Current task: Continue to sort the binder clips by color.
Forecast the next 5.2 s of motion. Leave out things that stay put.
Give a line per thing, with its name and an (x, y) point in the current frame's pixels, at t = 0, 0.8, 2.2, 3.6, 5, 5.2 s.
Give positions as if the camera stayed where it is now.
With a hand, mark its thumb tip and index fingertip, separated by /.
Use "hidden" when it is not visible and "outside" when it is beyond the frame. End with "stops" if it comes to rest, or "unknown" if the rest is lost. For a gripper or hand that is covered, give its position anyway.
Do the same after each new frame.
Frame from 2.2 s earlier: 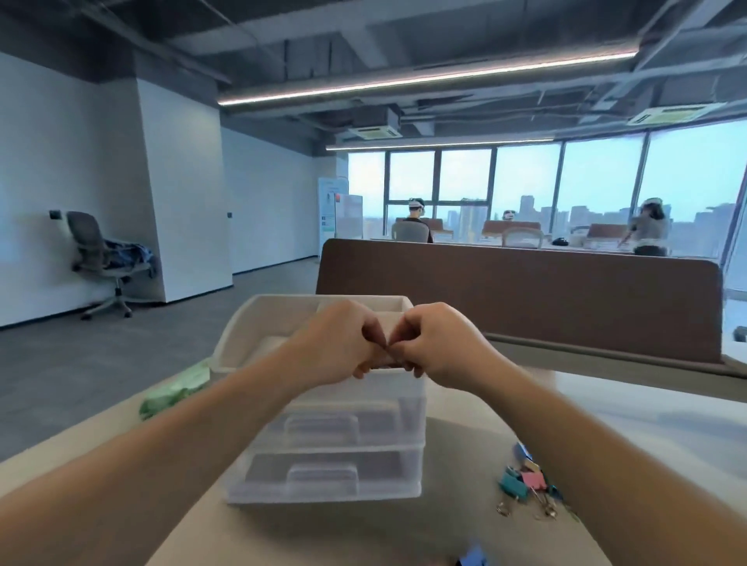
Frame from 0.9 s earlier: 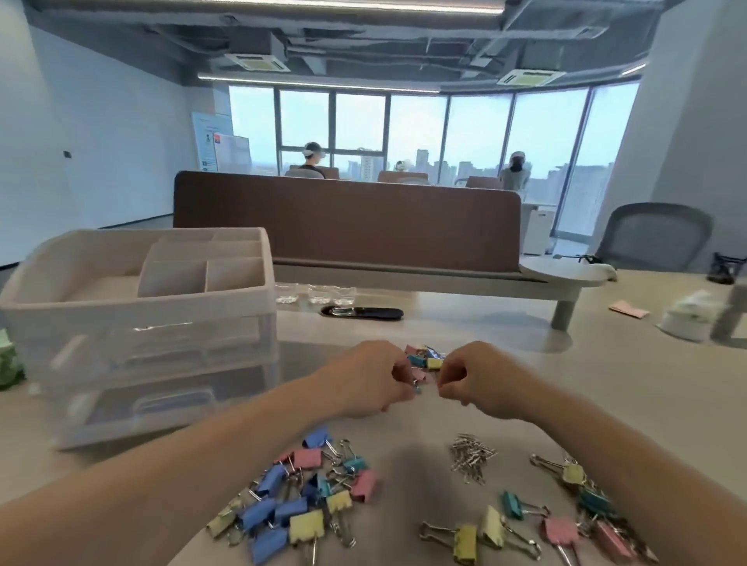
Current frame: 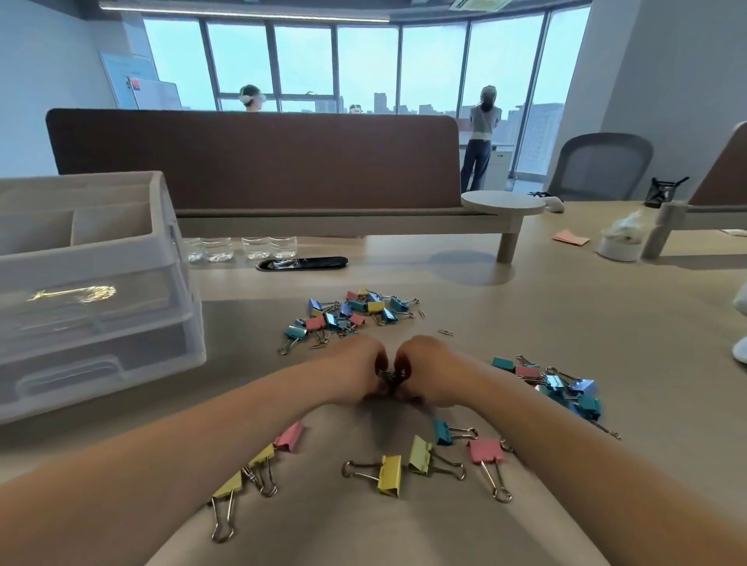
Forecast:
bunch of silver paper clips: (391, 378) (385, 365) (124, 197) hidden hidden hidden
left hand: (387, 386)/(386, 365) (378, 362)/(381, 364) (138, 214)/(140, 223) (274, 276)/(271, 297) (374, 385)/(379, 369) (373, 381)/(377, 368)
right hand: (395, 390)/(400, 381) (388, 367)/(387, 369) (160, 215)/(163, 218) (302, 280)/(298, 285) (387, 391)/(387, 384) (387, 384)/(382, 381)

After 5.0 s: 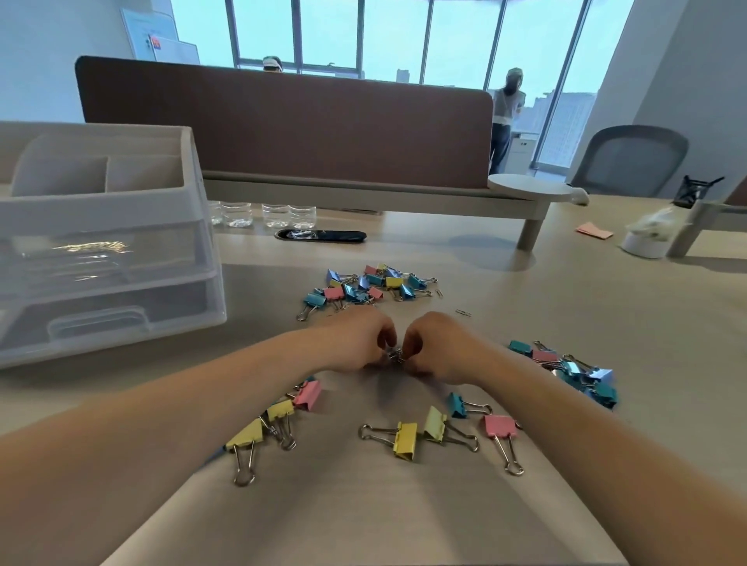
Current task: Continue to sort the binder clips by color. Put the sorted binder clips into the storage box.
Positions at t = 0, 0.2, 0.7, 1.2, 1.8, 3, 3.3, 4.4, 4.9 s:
bunch of silver paper clips: (393, 354) (392, 354) (396, 352) (393, 350) (393, 347) (383, 342) (337, 312) (87, 159) hidden
left hand: (391, 356)/(396, 342) (390, 352)/(394, 340) (395, 354)/(393, 342) (384, 347)/(381, 345) (381, 339)/(380, 342) (374, 336)/(373, 350) (338, 305)/(335, 322) (103, 163)/(118, 173) (242, 213)/(244, 227)
right hand: (403, 363)/(403, 356) (404, 356)/(399, 353) (399, 355)/(396, 340) (400, 348)/(396, 346) (403, 350)/(403, 351) (396, 348)/(400, 355) (369, 322)/(370, 327) (140, 160)/(147, 169) (275, 220)/(274, 234)

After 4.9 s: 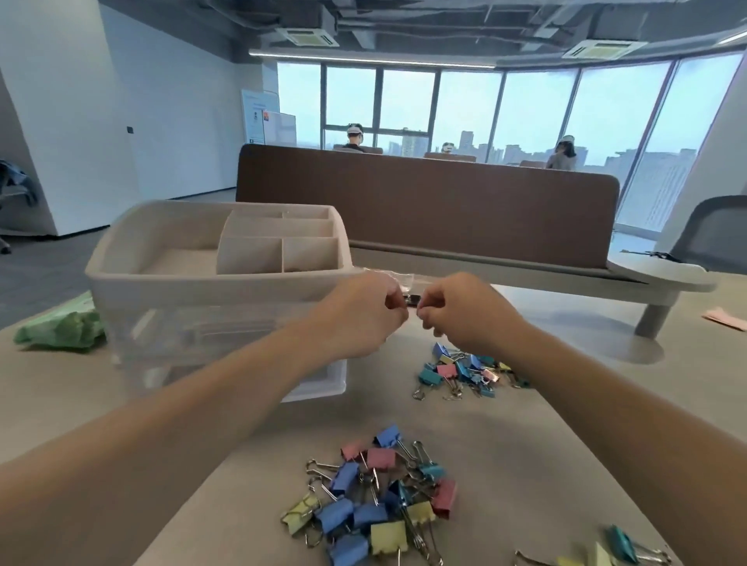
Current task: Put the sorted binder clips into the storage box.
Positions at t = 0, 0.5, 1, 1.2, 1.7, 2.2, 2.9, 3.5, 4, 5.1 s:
pink binder clip: (446, 370) (449, 372) (450, 375) (456, 368) (494, 407) (538, 472) stops
teal binder clip: (430, 377) (435, 371) (435, 369) (444, 382) (474, 423) (497, 475) stops
turquoise binder clip: hidden hidden hidden hidden hidden hidden hidden (480, 366) (479, 415) (517, 471)
small turquoise binder clip: hidden hidden hidden hidden hidden hidden hidden (509, 373) (538, 450) (538, 450)
small pink binder clip: hidden hidden hidden hidden hidden hidden hidden (506, 395) (506, 395) (511, 375)
left hand: (404, 302)/(403, 315) (439, 377)/(429, 367) (434, 376)/(419, 377) (431, 373)/(423, 378) (469, 421)/(463, 409) (487, 408)/(476, 411) (463, 375)/(462, 374) (473, 369)/(472, 355) (470, 414)/(480, 396) (470, 400)/(477, 409)
right hand: (423, 306)/(419, 319) (456, 372)/(450, 366) (449, 372)/(457, 377) (456, 365)/(461, 370) (478, 406)/(482, 403) (515, 412)/(509, 423) (492, 391)/(483, 378) (509, 365)/(501, 373) (515, 393)/(520, 414) (514, 377)/(508, 387)

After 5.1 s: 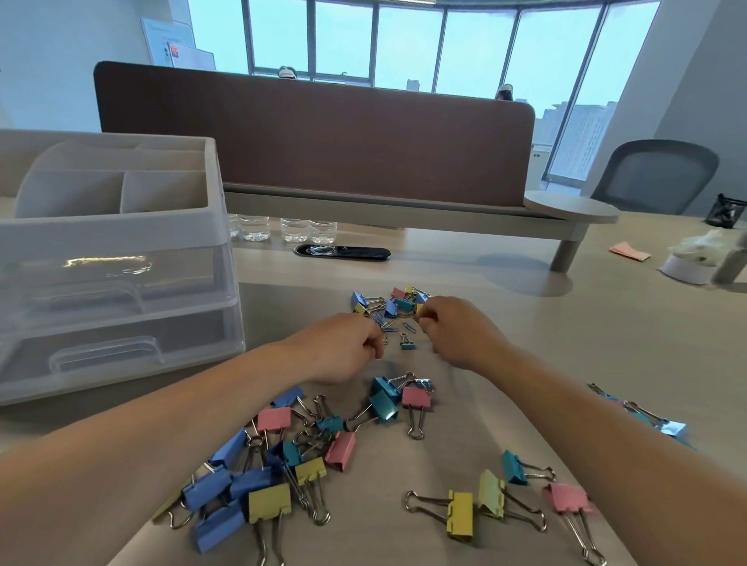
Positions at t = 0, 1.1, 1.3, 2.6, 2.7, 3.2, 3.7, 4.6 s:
small pink binder clip: (420, 315) (446, 391) (452, 408) stops
teal binder clip: hidden (445, 326) (445, 326) (447, 306) (450, 305) (467, 383) (466, 395) (466, 395)
yellow binder clip: hidden hidden hidden hidden hidden (435, 371) (438, 395) (438, 395)
left hand: (374, 344)/(383, 352) (389, 371)/(397, 379) (403, 379)/(409, 386) (427, 305)/(433, 303) (424, 301)/(422, 311) (428, 354)/(418, 374) (426, 345)/(428, 355) (428, 297)/(430, 291)
right hand: (423, 316)/(418, 328) (435, 373)/(423, 376) (460, 379)/(435, 378) (454, 311)/(456, 311) (458, 309)/(460, 317) (446, 361)/(452, 374) (485, 346)/(464, 350) (448, 309)/(443, 296)

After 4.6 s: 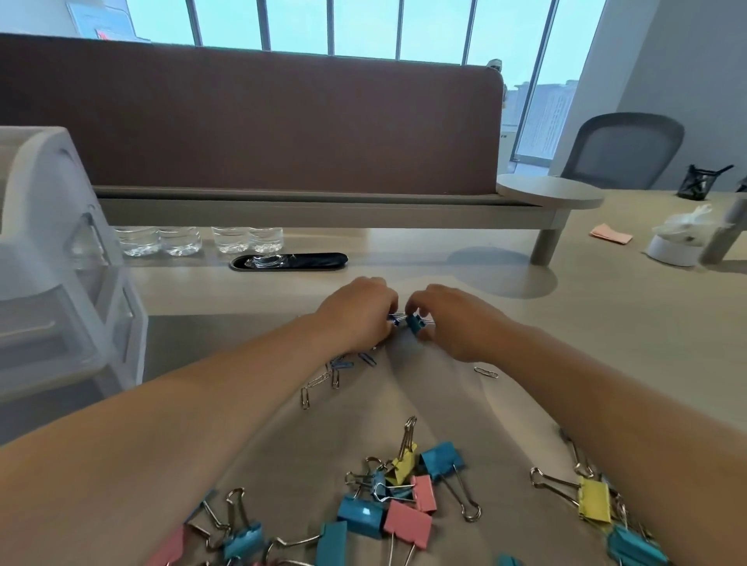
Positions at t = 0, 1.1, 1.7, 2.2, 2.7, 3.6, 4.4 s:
bunch of blue and yellow binder clips: (394, 319) (348, 298) (311, 303) (316, 329) (315, 321) (366, 356) (382, 433)
bunch of teal and yellow binder clips: (417, 322) (387, 313) (374, 321) (363, 322) (376, 315) (423, 353) (431, 417)
left hand: (390, 316)/(392, 307) (348, 302)/(345, 293) (307, 317)/(297, 310) (319, 338)/(306, 319) (309, 319)/(304, 310) (362, 352)/(345, 376) (391, 417)/(381, 410)
right hand: (415, 330)/(408, 313) (388, 321)/(377, 295) (372, 302)/(378, 303) (356, 328)/(361, 318) (363, 328)/(369, 312) (407, 333)/(414, 351) (411, 372)/(420, 397)

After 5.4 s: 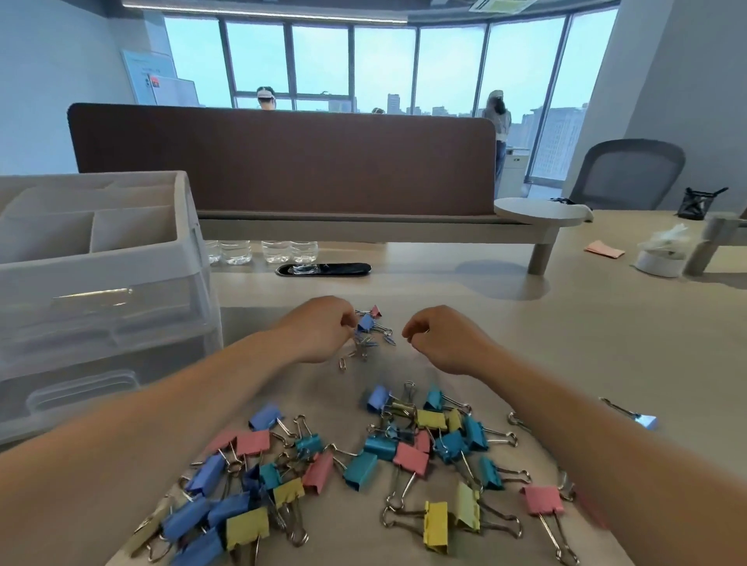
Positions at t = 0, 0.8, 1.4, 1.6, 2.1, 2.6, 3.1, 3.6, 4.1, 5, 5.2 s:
blue binder clip: (365, 322) (343, 319) (335, 298) (337, 295) (370, 319) (410, 393) (412, 401) (412, 401) (412, 401) hidden hidden
small pink binder clip: (375, 313) (364, 311) (377, 314) (380, 315) (421, 330) (447, 376) (438, 389) (438, 389) hidden hidden hidden
small blue binder clip: (323, 335) (323, 335) (323, 335) (323, 335) (323, 335) (323, 335) (324, 334) (324, 334) (321, 331) (373, 390) (378, 406)
left hand: (351, 326)/(353, 324) (341, 311)/(332, 315) (325, 287)/(316, 302) (325, 286)/(320, 302) (365, 309)/(356, 325) (415, 363)/(397, 384) (354, 338)/(358, 339) (319, 327)/(318, 321) (320, 324)/(314, 326) (376, 378)/(375, 388) (377, 375)/(381, 384)
right hand: (418, 333)/(402, 332) (357, 308)/(359, 308) (371, 311)/(365, 306) (373, 310)/(379, 316) (415, 314)/(414, 331) (455, 359)/(434, 362) (438, 338)/(422, 345) (366, 329)/(358, 320) (354, 331)/(339, 327) (408, 377)/(387, 374) (417, 376)/(395, 373)

